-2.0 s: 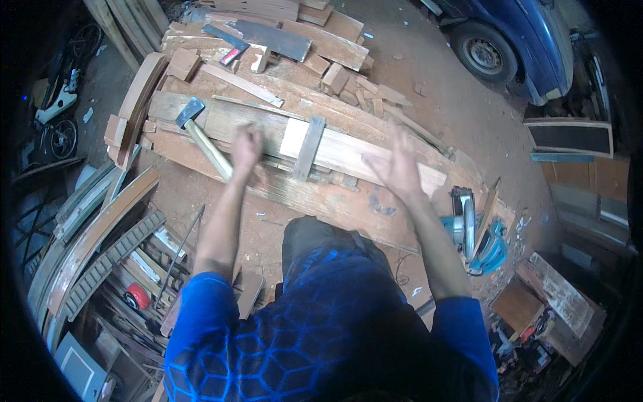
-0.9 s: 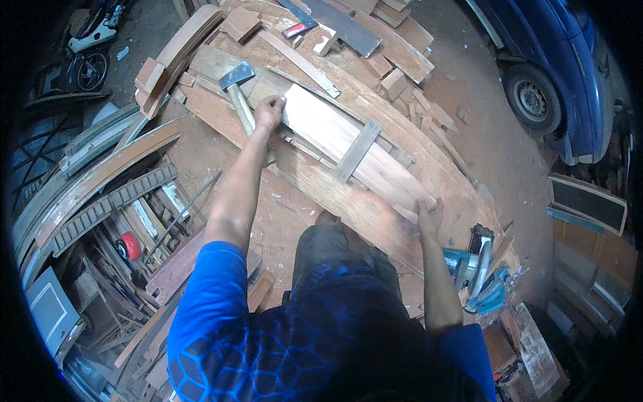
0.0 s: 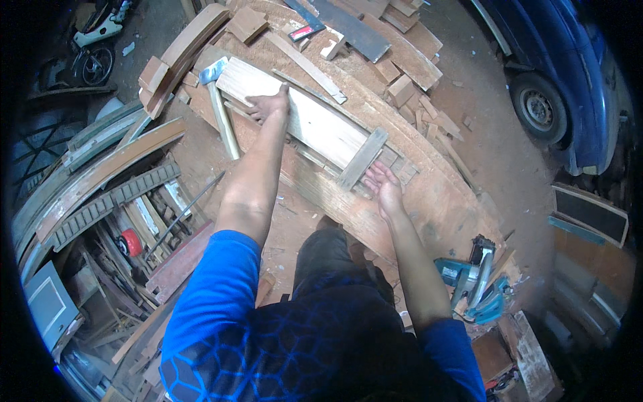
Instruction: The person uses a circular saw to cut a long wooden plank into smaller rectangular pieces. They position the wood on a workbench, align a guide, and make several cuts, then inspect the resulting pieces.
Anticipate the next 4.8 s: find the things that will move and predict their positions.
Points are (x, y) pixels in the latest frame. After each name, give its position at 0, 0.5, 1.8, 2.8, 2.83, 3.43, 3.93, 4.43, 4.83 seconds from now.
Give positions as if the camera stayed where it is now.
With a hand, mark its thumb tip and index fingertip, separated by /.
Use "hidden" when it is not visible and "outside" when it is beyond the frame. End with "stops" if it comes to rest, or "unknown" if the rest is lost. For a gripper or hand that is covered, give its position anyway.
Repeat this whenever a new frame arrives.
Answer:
pale wide wooden plank: (296, 115) (299, 113) (230, 45) (288, 172) (291, 169) (298, 162) (300, 184) stops
wooden-handled hatchet: (220, 107) (220, 93) (225, 102) stops
left hand: (289, 87)/(242, 102) (266, 68)/(231, 93) outside (399, 207)/(440, 176) (398, 208)/(434, 179) outside outside (259, 383)/(261, 377) (247, 370)/(247, 365)
right hand: (377, 174)/(376, 164) (394, 214)/(394, 205) (417, 217)/(417, 208) (447, 193)/(450, 176) (442, 195)/(444, 179) (415, 193)/(412, 185) (373, 223)/(373, 216) (320, 261)/(322, 262) (276, 308)/(279, 303)

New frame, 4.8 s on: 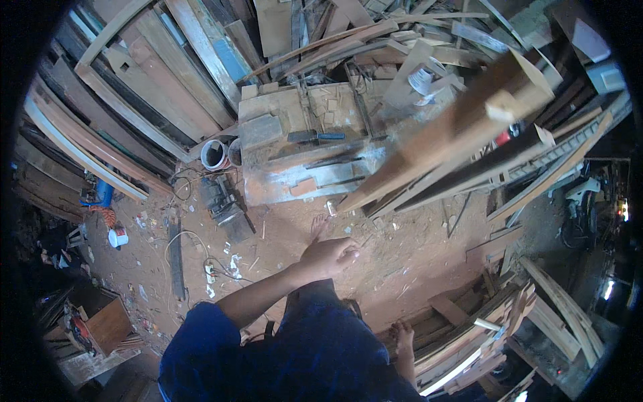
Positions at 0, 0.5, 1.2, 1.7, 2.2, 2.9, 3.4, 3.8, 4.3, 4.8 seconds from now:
long thin brown board: hidden hidden hidden (565, 118) (572, 134) (544, 135) (547, 130) (556, 132) (562, 130) (556, 132)
dusty scrap wood strip: hidden hidden hidden hidden hidden (491, 80) (491, 80) (481, 84) (510, 95) (536, 92)
left hand: (357, 257)/(356, 249) (331, 227)/(330, 221) (349, 213)/(347, 209) (492, 202)/(493, 195) (554, 137)/(576, 131) (559, 132)/(582, 124) (559, 131)/(581, 121) (554, 134)/(575, 123) (554, 134)/(574, 123) (548, 133)/(569, 121)
right hand: (399, 322)/(397, 321) (404, 286)/(404, 284) (401, 268)/(402, 267) (479, 224)/(478, 221) (496, 139)/(493, 136) (449, 74)/(447, 77) (458, 88)/(460, 88) (452, 92)/(455, 88) (475, 110)/(474, 107) (493, 119)/(489, 113)

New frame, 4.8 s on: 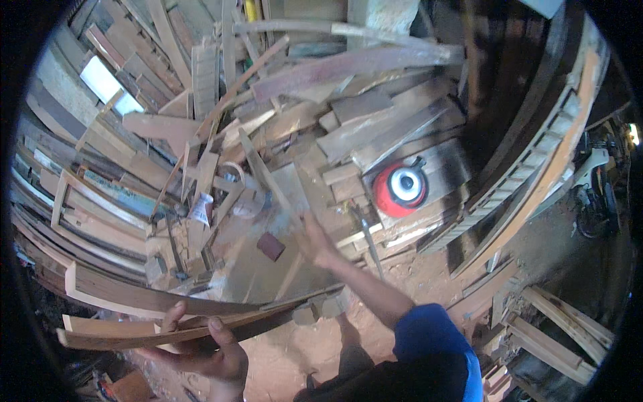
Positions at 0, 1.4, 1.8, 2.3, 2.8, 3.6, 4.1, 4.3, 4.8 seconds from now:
long thin brown board: (191, 333) (246, 291) (246, 291) hidden hidden hidden hidden hidden hidden
left hand: (208, 323)/(133, 339) (258, 390)/(247, 378) outside outside outside outside outside outside outside
right hand: (293, 229)/(299, 213) (372, 223)/(372, 218) (366, 287)/(372, 289) (219, 342)/(222, 343) (181, 365)/(184, 364) (166, 390)/(167, 389) outside outside outside

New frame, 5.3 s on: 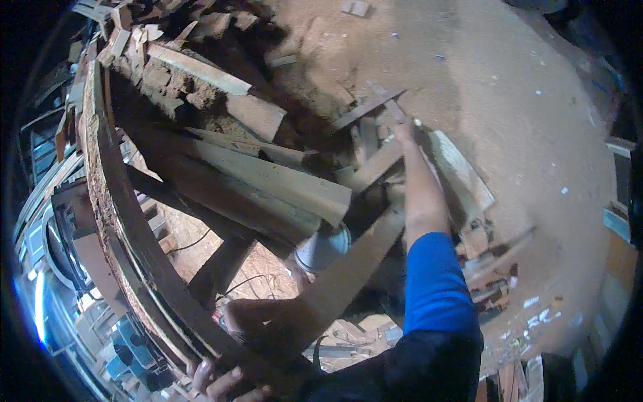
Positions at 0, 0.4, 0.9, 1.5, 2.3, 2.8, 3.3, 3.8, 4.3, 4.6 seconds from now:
cross-shaped wooden saw guide: (386, 99) (374, 100) (370, 100) (377, 90) hidden (127, 370) (153, 340) (72, 243) (60, 172) (67, 147)
teal circular saw: (55, 246) (55, 246) (55, 246) (55, 246) (55, 246) (55, 246) (55, 246) (82, 242) (47, 264) (41, 247)
left hand: outside/(262, 390) outside outside/(255, 398) outside/(251, 399) unknown
right hand: (397, 120)/(407, 116) (388, 117)/(400, 112) (372, 117)/(377, 115) (381, 97)/(382, 106) unknown

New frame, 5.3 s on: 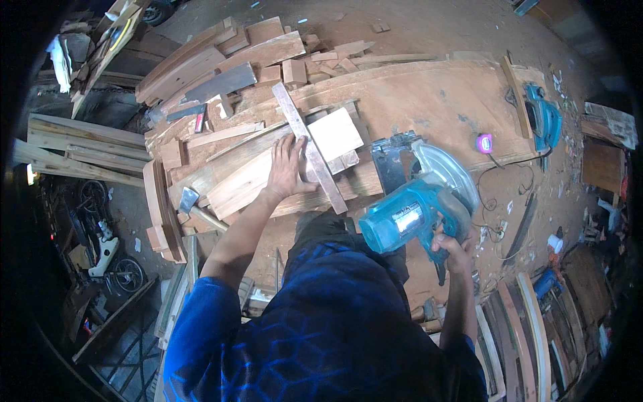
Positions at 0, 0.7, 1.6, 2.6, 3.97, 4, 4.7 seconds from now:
cross-shaped wooden saw guide: (315, 159) (318, 156) (314, 148) (309, 140) stops
teal circular saw: (422, 204) (376, 173) (360, 164) (339, 132) (292, 104) (292, 104) (276, 95)
right hand: (439, 236)/(438, 214) (422, 196)/(411, 176) (409, 198)/(406, 183) (400, 174)/(397, 161) (391, 141)/(386, 131) (391, 140)/(386, 131) (386, 123)/(379, 117)

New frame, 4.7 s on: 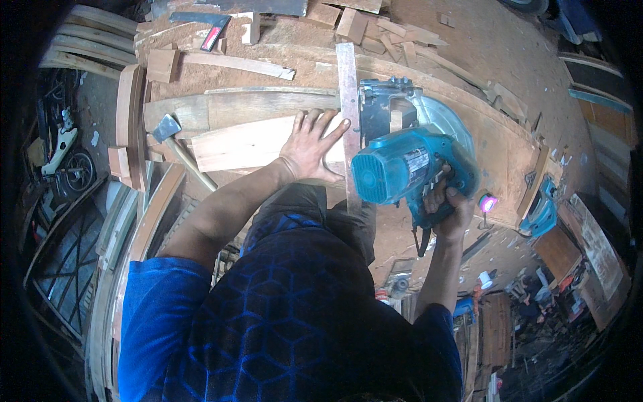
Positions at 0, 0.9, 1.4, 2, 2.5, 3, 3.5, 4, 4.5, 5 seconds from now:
pale wide wooden plank: (293, 141) (293, 141) (293, 141) (293, 141) (293, 141) (293, 141) (293, 141) (293, 141) (259, 135) (266, 128)
cross-shaped wooden saw guide: (352, 136) (350, 139) (352, 149) (316, 145) (319, 148) (319, 148) (319, 148) (319, 148) (314, 139) (447, 174)
teal circular saw: (412, 153) (414, 130) (415, 107) (488, 126) (501, 159) (513, 177) stops
small pale wood offcut: hidden hidden hidden (383, 127) (383, 127) (383, 127) (385, 122) (442, 98) hidden hidden
left hand: (339, 181)/(345, 122) (338, 178)/(347, 121) (335, 177)/(344, 120) (308, 163)/(303, 111) (274, 244)/(289, 244) (282, 290)/(287, 268) outside outside (256, 145)/(246, 111) (258, 141)/(248, 117)
right hand: (451, 188)/(443, 167) (453, 159)/(446, 140) (454, 129)/(445, 112) (493, 142)/(498, 130) (487, 179)/(500, 166) (496, 176)/(513, 172) (382, 136)/(395, 117) (424, 109)/(434, 101) (322, 177)/(340, 167) (427, 179)/(449, 183)

